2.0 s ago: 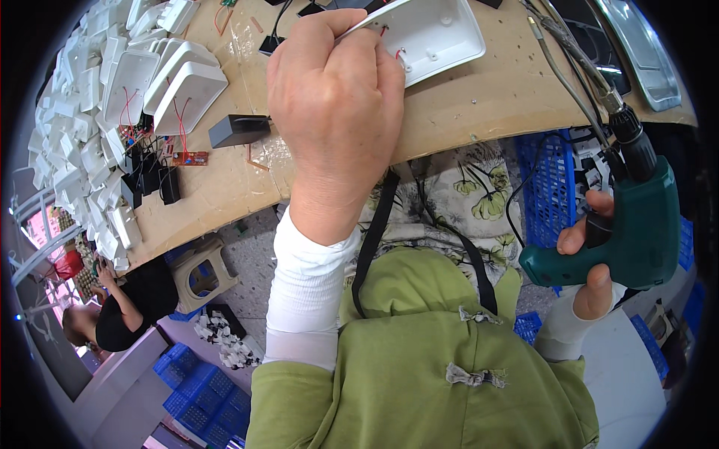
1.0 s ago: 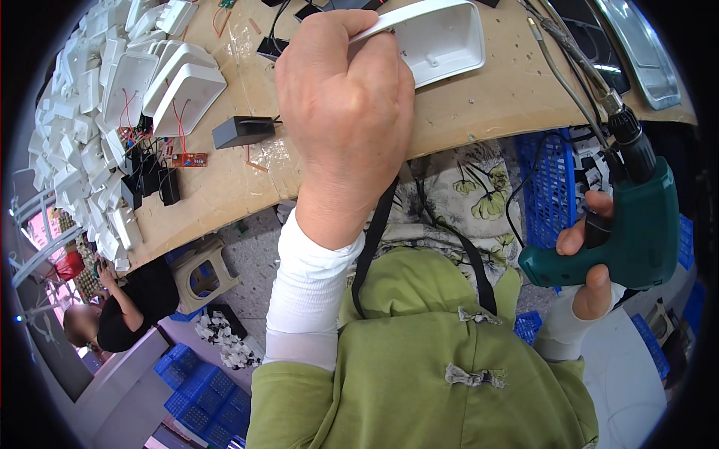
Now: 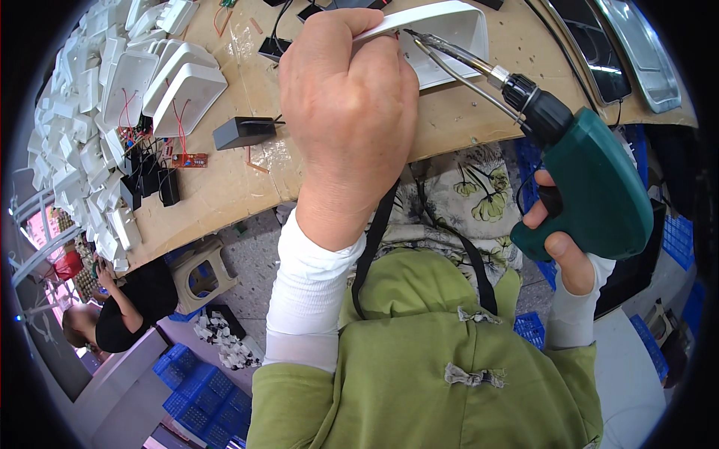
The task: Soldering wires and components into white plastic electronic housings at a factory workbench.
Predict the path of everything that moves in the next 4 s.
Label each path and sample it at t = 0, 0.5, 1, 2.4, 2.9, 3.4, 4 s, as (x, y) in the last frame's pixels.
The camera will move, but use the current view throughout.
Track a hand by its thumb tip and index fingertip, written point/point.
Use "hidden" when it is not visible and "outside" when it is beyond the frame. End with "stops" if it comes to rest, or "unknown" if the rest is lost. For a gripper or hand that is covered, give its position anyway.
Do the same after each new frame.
green soldering gun: (582, 163) (575, 152) (612, 201) (646, 214) (642, 188) (648, 163) (658, 159)
white plastic housing: (425, 45) (426, 45) (422, 43) (166, 31) (125, 86) (131, 81) (131, 81)
white plastic housing: hidden hidden hidden (151, 22) (151, 22) (189, 21) (159, 22)
left hand: (398, 48)/(403, 42) (397, 47)/(402, 40) (395, 46)/(400, 40) (207, 83)/(147, 46) (145, 108)/(106, 84) (171, 28)/outside unknown
right hand: (551, 237)/(556, 163) (548, 226)/(557, 150) (574, 265)/(571, 191) (612, 272)/(616, 198) (607, 251)/(608, 177) (619, 212)/(616, 151) (633, 213)/(626, 148)

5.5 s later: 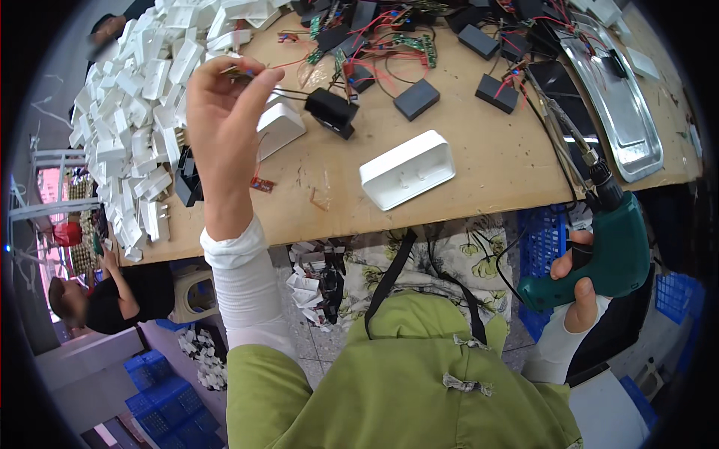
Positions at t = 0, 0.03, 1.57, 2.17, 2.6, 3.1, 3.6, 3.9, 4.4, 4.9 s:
green soldering gun: (616, 233) (615, 232) (474, 201) (547, 199) (558, 201) (511, 196) (494, 189) (569, 224) (558, 280) (534, 257)
black battery holder with wired circuit board: (327, 107) (316, 111) (325, 173) (324, 169) (327, 173) (332, 180) (328, 187) (321, 177) (324, 171) (324, 171)
left hand: (276, 74)/(254, 59) (267, 77)/(245, 63) (392, 231)/(400, 216) (384, 221)/(386, 211) (388, 221)/(394, 208) (392, 237)/(389, 230) (388, 247)/(387, 243) (381, 230)/(379, 222) (390, 194)/(391, 189) (390, 187)/(390, 181)
right hand: (586, 280)/(595, 227) (586, 280)/(594, 226) (473, 272)/(428, 198) (539, 259)/(504, 187) (550, 261)/(519, 191) (436, 260)/(459, 184) (415, 254)/(429, 193) (486, 284)/(508, 209) (513, 325)/(524, 277) (501, 310)/(510, 261)

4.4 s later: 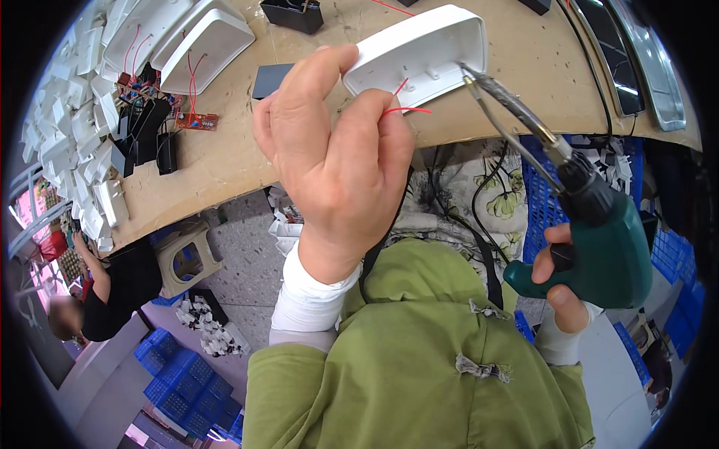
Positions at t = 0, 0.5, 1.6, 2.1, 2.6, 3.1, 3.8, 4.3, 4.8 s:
green soldering gun: (604, 233) (580, 201) (576, 191) (574, 188) (575, 189) (575, 189) (573, 189) (574, 191) (582, 191)
right hand: (554, 289)/(559, 222) (541, 270)/(544, 202) (539, 266)/(546, 197) (539, 259)/(543, 200) (543, 256)/(544, 206) (540, 259)/(542, 202) (538, 262)/(542, 195) (539, 259)/(547, 195) (547, 260)/(552, 198)

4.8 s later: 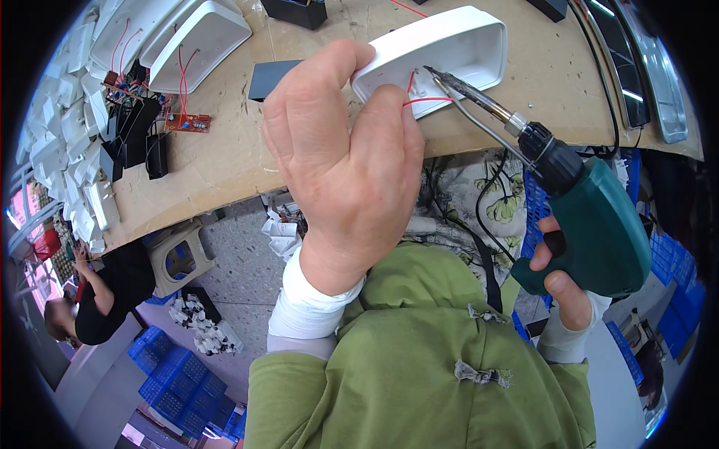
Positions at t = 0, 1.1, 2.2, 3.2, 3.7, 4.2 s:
green soldering gun: (589, 205) (583, 204) (581, 204) (599, 215) stops
right hand: (552, 275)/(557, 210) (546, 273)/(554, 209) (546, 275)/(553, 205) (565, 280)/(564, 212) stops

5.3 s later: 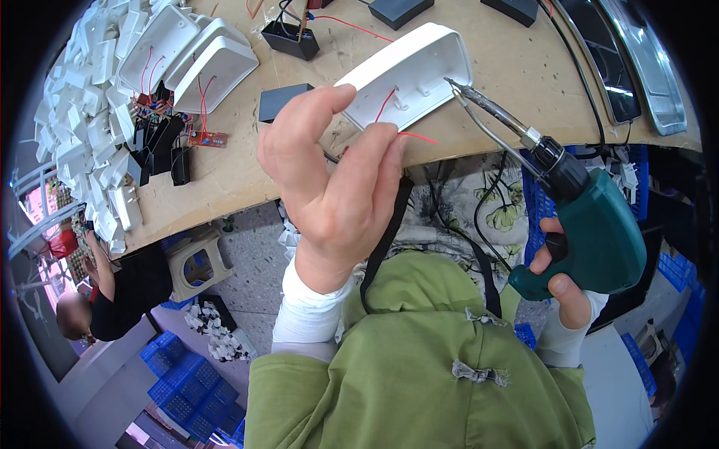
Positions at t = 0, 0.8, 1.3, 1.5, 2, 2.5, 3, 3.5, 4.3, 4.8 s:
green soldering gun: (592, 213) (591, 214) (586, 215) (585, 211) (580, 207) (574, 188) (571, 182) (564, 172) stops
black battery holder with wired circuit board: (284, 102) (289, 103) (276, 104) (271, 105) (266, 109) stops
left hand: (388, 142)/(380, 123) (383, 132)/(384, 122) (363, 97)/(365, 91) (357, 92)/(361, 89) (363, 98)/(365, 93) (366, 97)/(368, 92) (365, 94)/(367, 93) (366, 95)/(367, 93) (366, 94)/(366, 92) (366, 94)/(372, 89)
right hand: (558, 278)/(562, 212) (555, 278)/(558, 212) (550, 278)/(549, 217) (549, 277)/(548, 214) (543, 274)/(544, 209) (541, 263)/(541, 191) (537, 258)/(544, 184) (531, 253)/(534, 181) (531, 247)/(533, 197) (530, 250)/(534, 195)

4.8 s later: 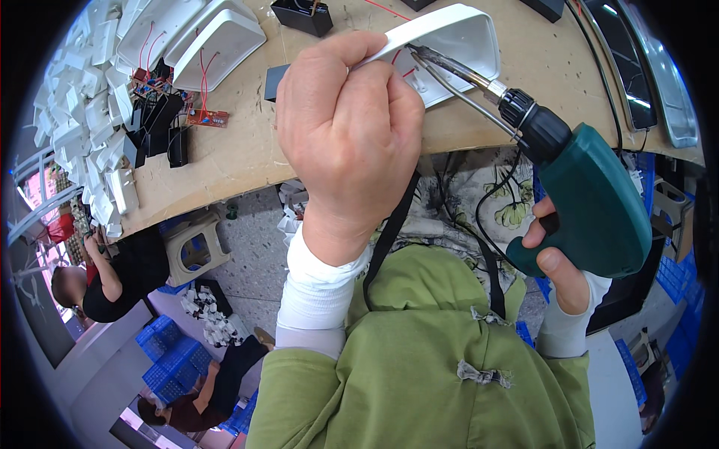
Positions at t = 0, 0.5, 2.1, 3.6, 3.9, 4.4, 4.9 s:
green soldering gun: (581, 175) (584, 179) (586, 186) (620, 214) (602, 197) (588, 179) (625, 212)
white plastic housing: (430, 57) (430, 57) (423, 53) (419, 50) (422, 49) (424, 49) (414, 33)
left hand: (382, 74)/(389, 68) (383, 73)/(387, 67) (372, 65)/(376, 60) (376, 65)/(377, 65) (375, 61)/(377, 64) (374, 59)/(377, 52) (366, 52)/(367, 47)
right hand: (546, 252)/(550, 194) (545, 258)/(557, 186) (543, 265)/(557, 189) (566, 277)/(570, 202) (556, 268)/(559, 196) (544, 258)/(561, 179) (564, 280)/(570, 201)

